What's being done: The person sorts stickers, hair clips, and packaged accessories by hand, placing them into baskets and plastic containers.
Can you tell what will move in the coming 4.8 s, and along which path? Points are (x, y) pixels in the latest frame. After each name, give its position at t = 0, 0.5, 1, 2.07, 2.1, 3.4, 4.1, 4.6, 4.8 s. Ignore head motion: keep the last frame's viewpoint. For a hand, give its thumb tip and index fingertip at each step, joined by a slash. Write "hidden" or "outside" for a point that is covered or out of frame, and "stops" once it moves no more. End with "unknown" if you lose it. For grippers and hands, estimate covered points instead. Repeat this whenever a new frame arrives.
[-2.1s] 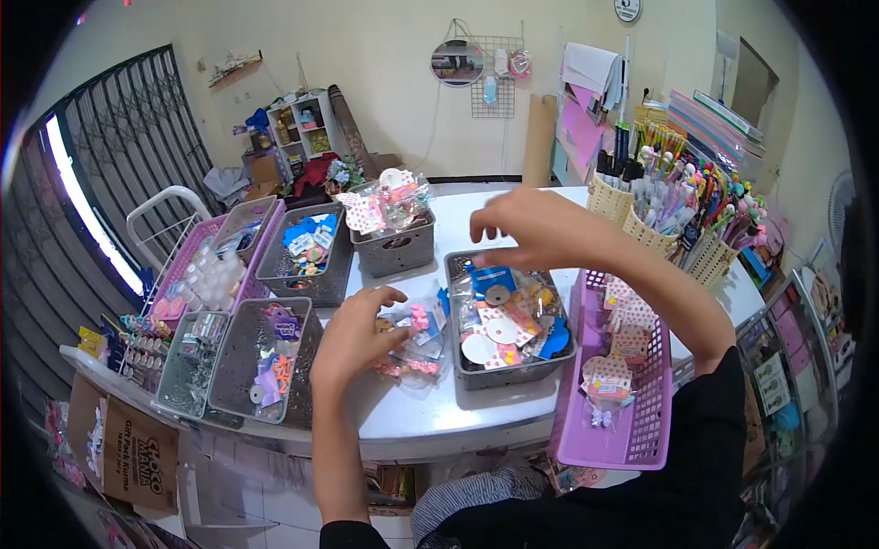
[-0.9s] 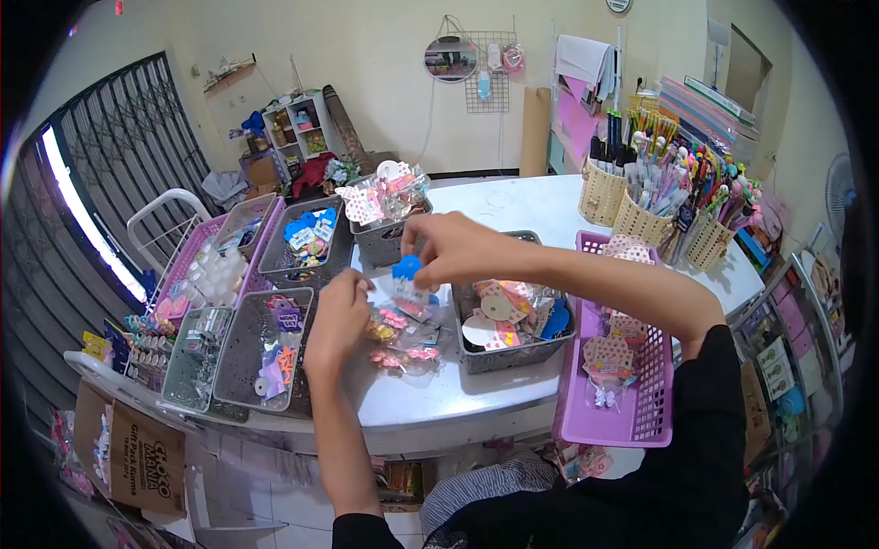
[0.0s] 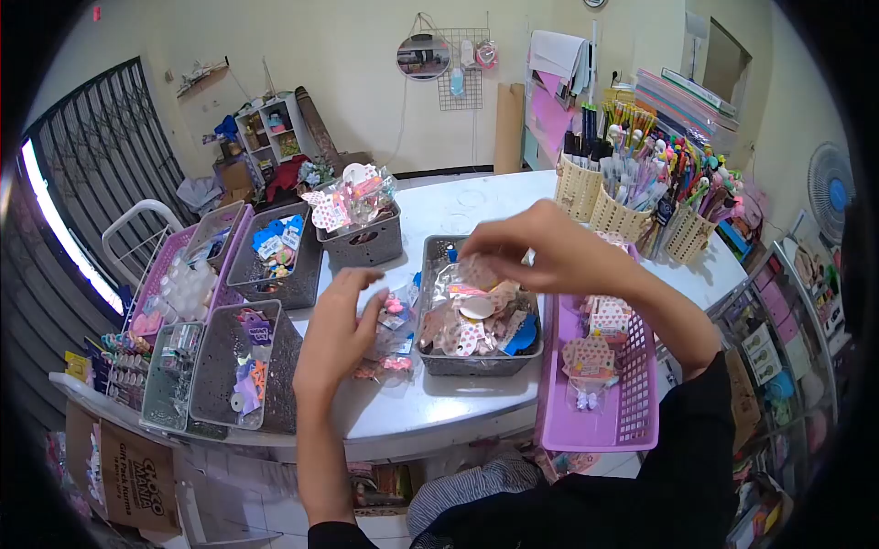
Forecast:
polka-dot card hair clip packet: (472, 284) (618, 354) (594, 386) (611, 385) (611, 385) (611, 385) hidden hidden hidden
polka-dot card hair clip packet: hidden (487, 297) (484, 297) (607, 333) (606, 334) (608, 352) (629, 364) hidden hidden
polka-dot card hair clip packet: hidden hidden hidden hidden hidden (480, 265) (629, 323) (609, 372) (605, 359)
left hand: (386, 299)/(382, 282) (453, 339)/(461, 288) (433, 338)/(461, 314) (583, 322)/(617, 291) (588, 325)/(621, 291) (459, 264)/(454, 254) (461, 317)/(457, 273) (451, 346)/(456, 294) (462, 334)/(463, 300)
right hand: (485, 269)/(470, 254) (633, 319)/(624, 302) (588, 390)/(572, 365) (617, 321)/(597, 289) (618, 325)/(602, 292) (623, 353)/(612, 328) (634, 337)/(616, 286) (628, 384)/(606, 355) (623, 374)/(606, 344)

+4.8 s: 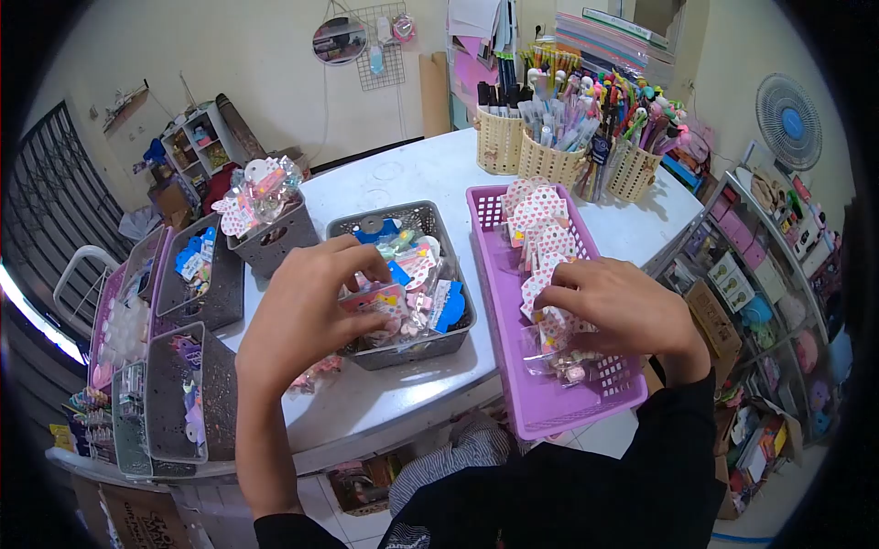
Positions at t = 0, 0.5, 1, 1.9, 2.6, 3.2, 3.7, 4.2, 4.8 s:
polka-dot packet with pink label: (376, 306) (371, 251) (470, 282) (564, 325) (565, 326) (565, 326) (565, 326) hidden hidden
pastel hair clip packet: hidden hidden hidden hidden (392, 249) (626, 361) (619, 351) (569, 317) (569, 317)
blue-card multicolor hair clip packet: hidden hidden hidden (380, 257) (349, 235) (361, 246) (363, 248) (370, 242) (484, 162)
left hand: (382, 321)/(374, 283) (365, 237)/(346, 231) (389, 243)/(382, 250) (373, 272)/(365, 254) (322, 218)/(319, 215) (332, 225)/(329, 222) (339, 228)/(334, 223) (338, 212)/(351, 204) (393, 302)/(362, 242)
right hand: (581, 333)/(553, 303) (395, 271)/(393, 214) (509, 273)/(489, 221) (572, 300)/(550, 291) (403, 254)/(404, 242) (633, 306)/(611, 317) (654, 356)/(651, 339) (542, 278)/(526, 238) (484, 167)/(466, 114)

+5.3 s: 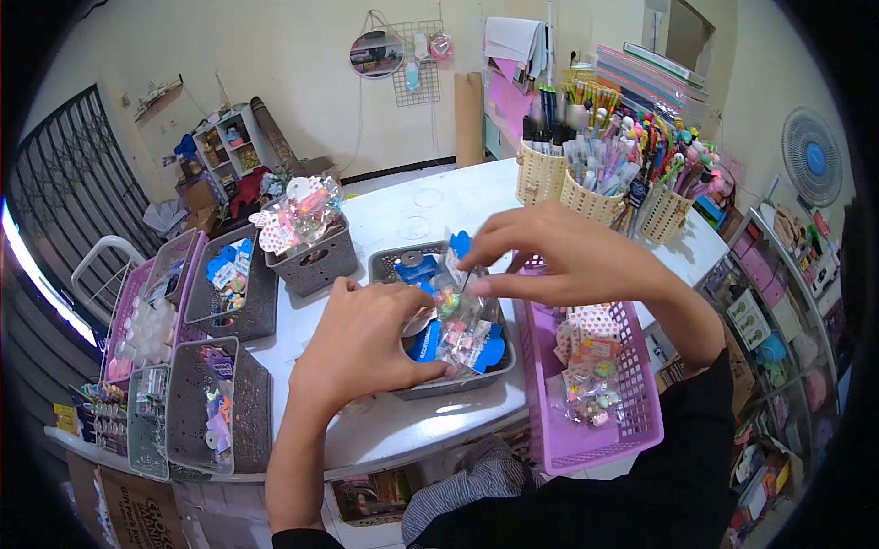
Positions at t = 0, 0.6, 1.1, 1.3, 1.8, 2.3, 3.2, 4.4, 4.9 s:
blue-card multicolor hair clip packet: (455, 269) (564, 211) (539, 265) (535, 271) stops
polka-dot packet with pink label: hidden (408, 316) (417, 288) (423, 272) (532, 283) (617, 398) (613, 409) stops
blue Fashion card packet: (426, 340) (426, 340) (426, 340) (426, 340) (426, 340) (424, 339) (417, 298) (548, 265) (548, 270)
left hand: (441, 376)/(423, 309) (414, 327)/(416, 306) (402, 286)/(396, 278) (396, 263)/(389, 261) (395, 258)/(408, 234) (439, 374)/(426, 319) (418, 345)/(410, 264) (407, 299)/(419, 261) (379, 285)/(394, 236)
right hand: (479, 287)/(470, 265) (590, 219)/(589, 217) (549, 278)/(551, 279) (551, 238)/(544, 217) (523, 288)/(508, 242) (632, 397)/(614, 377) (443, 303)/(418, 258) (541, 243)/(547, 219) (425, 269)/(391, 242)

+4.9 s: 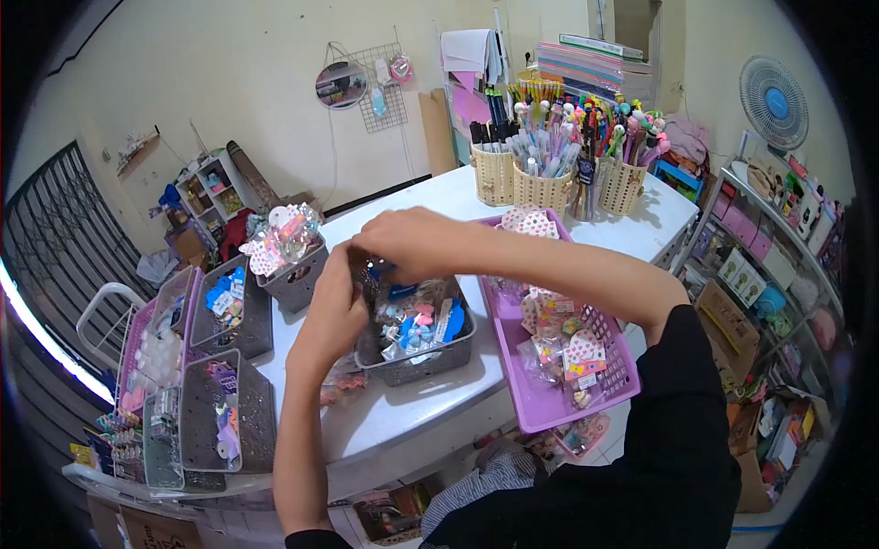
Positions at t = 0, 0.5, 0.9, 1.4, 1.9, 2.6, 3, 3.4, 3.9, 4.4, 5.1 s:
blue Fashion card packet: (374, 270) (425, 221) (510, 293) (499, 308) (499, 308) hidden hidden hidden hidden hidden hidden
blue Fashion card packet: (402, 291) (402, 291) (402, 291) (406, 292) (503, 220) (506, 304) (490, 307) hidden hidden hidden hidden
blue-card hair clip packet: (446, 320) (446, 320) (446, 320) (446, 320) hidden hidden (445, 281) (538, 256) (515, 299) (501, 277) hidden
left hand: (354, 287)/(361, 243) (385, 298)/(373, 255) (418, 322)/(391, 271) (396, 305)/(392, 260) (418, 325)/(404, 274) (423, 347)/(413, 289) (426, 354)/(413, 293) (435, 350)/(414, 293) (384, 298)/(386, 275) (445, 253)/(459, 233) (384, 279)/(394, 270)
right hand: (392, 269)/(360, 249) (447, 213)/(433, 197) (516, 269)/(511, 261) (420, 274)/(419, 251) (519, 211)/(519, 192) (505, 292)/(503, 278) (480, 266)/(467, 246) (557, 265)/(547, 245) (539, 326)/(540, 317) (512, 256)/(514, 251) (451, 297)/(431, 283)

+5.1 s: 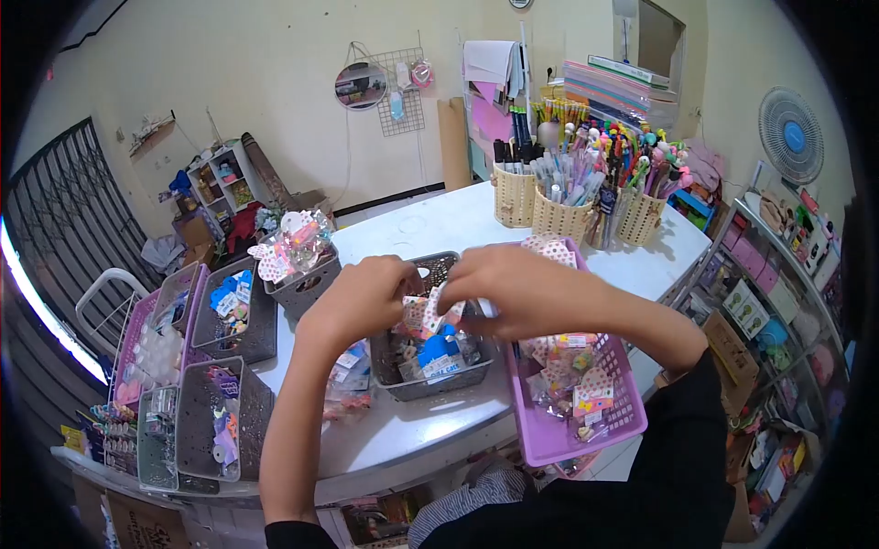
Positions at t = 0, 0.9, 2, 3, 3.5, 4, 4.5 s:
blue-card pink hair clip packet: (349, 365) (352, 332) (325, 325) (488, 280) (440, 319) (328, 360) (405, 339)
blue-card pink hair clip packet: hidden (342, 357) (342, 357) (337, 360) (335, 365) (257, 316) (350, 308)
left hand: (398, 298)/(408, 289) (358, 324)/(341, 309) (327, 332)/(319, 305) (350, 360)/(302, 357) (331, 363)/(316, 339) (249, 327)/(237, 329) (397, 349)/(340, 302)
right hand: (468, 326)/(448, 311) (530, 271)/(522, 256) (347, 312)/(315, 272) (501, 241)/(487, 226) (454, 287)/(422, 245) (324, 346)/(313, 313) (394, 317)/(381, 293)

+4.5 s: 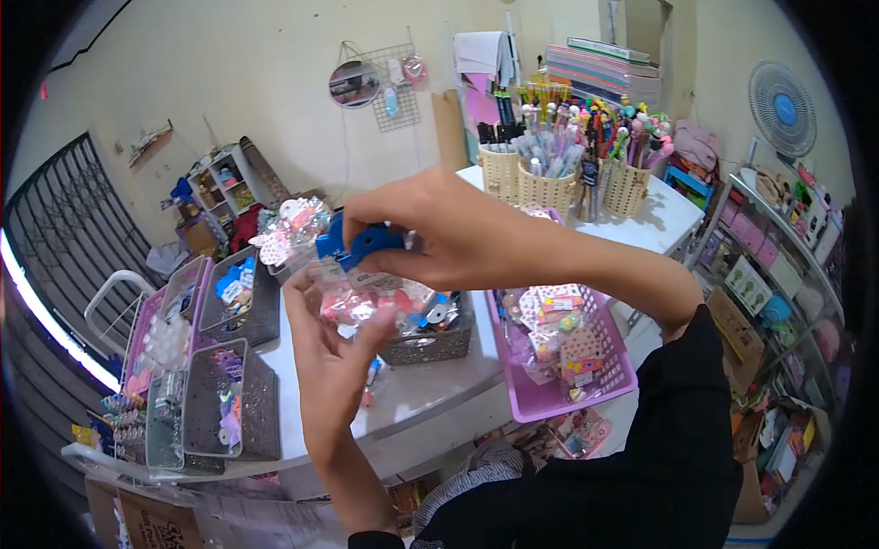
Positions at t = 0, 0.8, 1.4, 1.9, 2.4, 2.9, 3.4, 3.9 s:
blue-card pink hair clip packet: (374, 272) (536, 288) (520, 292) (513, 288) hidden hidden hidden hidden
blue-card pink hair clip packet: (338, 269) (523, 280) (511, 284) (502, 281) hidden hidden hidden hidden
left hand: (379, 302)/(329, 264) (485, 273)/(490, 242) (491, 287)/(478, 276) (488, 290)/(480, 268) (523, 315)/(536, 289) (506, 329)/(518, 327) (504, 328)/(514, 309) (508, 330)/(514, 313)
right hand: (373, 268)/(361, 247) (544, 302)/(526, 271) (524, 311)/(524, 300) (517, 310)/(512, 283) (559, 307)/(554, 279) (588, 296)/(574, 295) (551, 357)/(533, 315) (557, 354)/(539, 313)

